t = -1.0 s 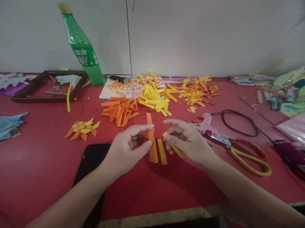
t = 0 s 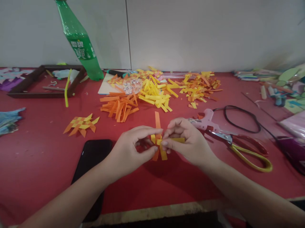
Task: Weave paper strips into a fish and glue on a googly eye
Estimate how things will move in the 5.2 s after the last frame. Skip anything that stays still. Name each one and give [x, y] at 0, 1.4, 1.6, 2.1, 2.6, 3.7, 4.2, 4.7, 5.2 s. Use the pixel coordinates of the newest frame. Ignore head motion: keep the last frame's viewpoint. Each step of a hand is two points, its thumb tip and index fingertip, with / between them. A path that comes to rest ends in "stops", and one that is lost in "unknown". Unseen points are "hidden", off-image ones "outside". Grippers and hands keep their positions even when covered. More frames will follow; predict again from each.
left hand: [155, 147]/[162, 133] [159, 145]/[163, 132] [160, 146]/[163, 134] [158, 144]/[162, 132] [159, 142]/[162, 132] [158, 142]/[162, 134] [159, 141]/[146, 112] [159, 140]/[148, 116] [159, 141]/[149, 117]
right hand: [162, 141]/[171, 131] [164, 139]/[167, 126] stops

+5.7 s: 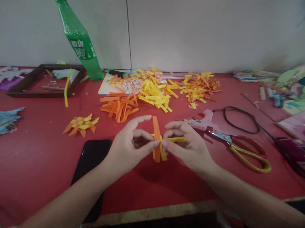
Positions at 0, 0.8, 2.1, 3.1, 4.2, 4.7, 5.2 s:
orange paper strip: [157, 137] [156, 137] [156, 139] [164, 147] [162, 132] [151, 133] [138, 121]
yellow paper strip: [172, 139] [172, 140] [171, 140] [162, 142] [169, 150] [150, 149] [139, 138]
left hand: [159, 141]/[150, 119] [158, 141]/[151, 122] [159, 143]/[154, 124] [153, 142]/[161, 128] [130, 115]/[156, 131] [156, 135]/[148, 138] [142, 122]/[139, 125]
right hand: [162, 141]/[167, 130] [162, 142]/[166, 130] [162, 143]/[167, 131] [163, 140]/[162, 131] [169, 131]/[167, 134] [166, 142]/[166, 142] [208, 121]/[193, 119]

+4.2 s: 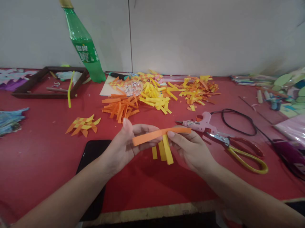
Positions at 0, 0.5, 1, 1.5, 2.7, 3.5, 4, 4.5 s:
orange paper strip: [161, 132] [151, 134] [138, 122] [140, 124] [141, 128] [143, 129] [144, 132] [143, 125]
yellow paper strip: [168, 149] [150, 149] [140, 139] [142, 136] [141, 143] [140, 145] [141, 148] [143, 140]
pink hot glue gun: [202, 124] [202, 124] [201, 127] [226, 120] [183, 143] [184, 142] [186, 136] [197, 120]
left hand: [132, 116]/[156, 131] [156, 135]/[148, 138] [143, 123]/[139, 126] [143, 123]/[142, 125] [146, 128]/[146, 131] [146, 129]/[146, 132] [148, 132]/[149, 133] [144, 124]/[144, 125]
right hand: [169, 132]/[166, 135] [166, 142]/[165, 142] [207, 123]/[193, 121] [204, 118]/[204, 112] [183, 141]/[182, 139] [184, 139]/[185, 140] [186, 134]/[186, 132] [204, 115]/[189, 113]

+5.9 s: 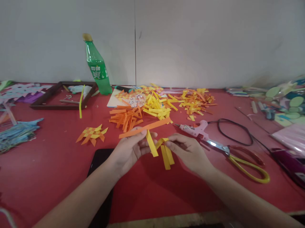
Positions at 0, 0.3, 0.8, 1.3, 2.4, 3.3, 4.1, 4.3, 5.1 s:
orange paper strip: [145, 128] [151, 133] [156, 140] [154, 139] [153, 138] [158, 146] [156, 143] [153, 139] [159, 147]
yellow paper strip: [152, 144] [156, 152] [156, 159] [156, 157] [153, 153] [155, 163] [155, 161] [152, 152] [155, 163]
yellow paper strip: [166, 146] [166, 143] [165, 141] [176, 141] [175, 140] [169, 145] [173, 143] [174, 144] [170, 144]
left hand: [147, 130]/[147, 133] [152, 135]/[149, 137] [160, 142]/[153, 147] [157, 140]/[148, 147] [156, 140]/[155, 142] [162, 149]/[158, 153] [161, 144]/[156, 150] [157, 141]/[154, 146] [162, 149]/[154, 155]
right hand: [164, 141]/[163, 144] [164, 143]/[163, 140] [162, 147]/[165, 147] [175, 137]/[173, 130] [174, 146]/[172, 142] [171, 147]/[167, 145] [174, 148]/[172, 147] [174, 151]/[171, 151] [170, 149]/[168, 146]

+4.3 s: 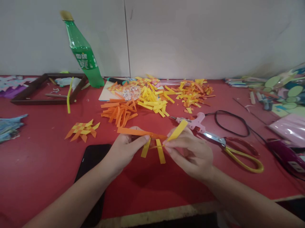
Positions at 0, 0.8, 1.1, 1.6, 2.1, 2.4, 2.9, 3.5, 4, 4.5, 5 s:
orange paper strip: [147, 134] [153, 141] [153, 141] [154, 142] [154, 141] [154, 141] [155, 142] [154, 143] stops
yellow paper strip: [146, 148] [149, 158] [148, 158] [147, 162] [148, 161] [148, 161] [149, 162] [147, 162] [148, 161] [146, 164] [146, 164]
yellow paper strip: [169, 139] [164, 139] [163, 139] stops
left hand: [151, 135]/[148, 140] [156, 144]/[148, 150] [157, 144]/[149, 150] [158, 145]/[151, 152] [158, 144]/[151, 151] [158, 144]/[151, 152] [160, 148]/[154, 147] [160, 149]/[157, 145] [159, 148]/[157, 149] [158, 148]/[156, 150] [158, 148]/[156, 152]
right hand: [168, 145]/[164, 146] [165, 143]/[162, 140] [165, 141]/[161, 139] [164, 142]/[160, 140] [164, 143]/[161, 140] [163, 143]/[161, 141] [164, 142]/[162, 140] [163, 144]/[160, 141] stops

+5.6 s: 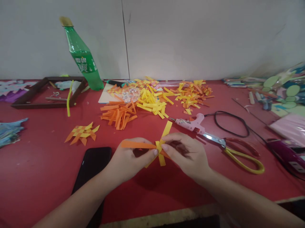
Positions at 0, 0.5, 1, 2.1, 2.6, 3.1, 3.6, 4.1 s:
orange paper strip: [153, 146] [153, 147] [153, 147] [158, 138] stops
yellow paper strip: [148, 165] [150, 159] hidden [150, 154] [150, 157] [150, 156] [151, 148] [151, 148]
yellow paper strip: [161, 142] [156, 141] [158, 145] [156, 150] [156, 152] [157, 149] [157, 146] [157, 147]
left hand: [157, 150]/[156, 154] [158, 149]/[159, 152] [157, 150]/[155, 148] [156, 144]/[155, 145] [159, 146]/[160, 148] [157, 144]/[160, 147] [160, 151]/[160, 151] [160, 152]/[158, 152]
right hand: [164, 146]/[162, 142] [163, 146]/[159, 145] [163, 147]/[162, 148] [162, 143]/[163, 150] [159, 144]/[164, 152] [158, 146]/[161, 153] [158, 146]/[160, 151] [161, 143]/[164, 147]

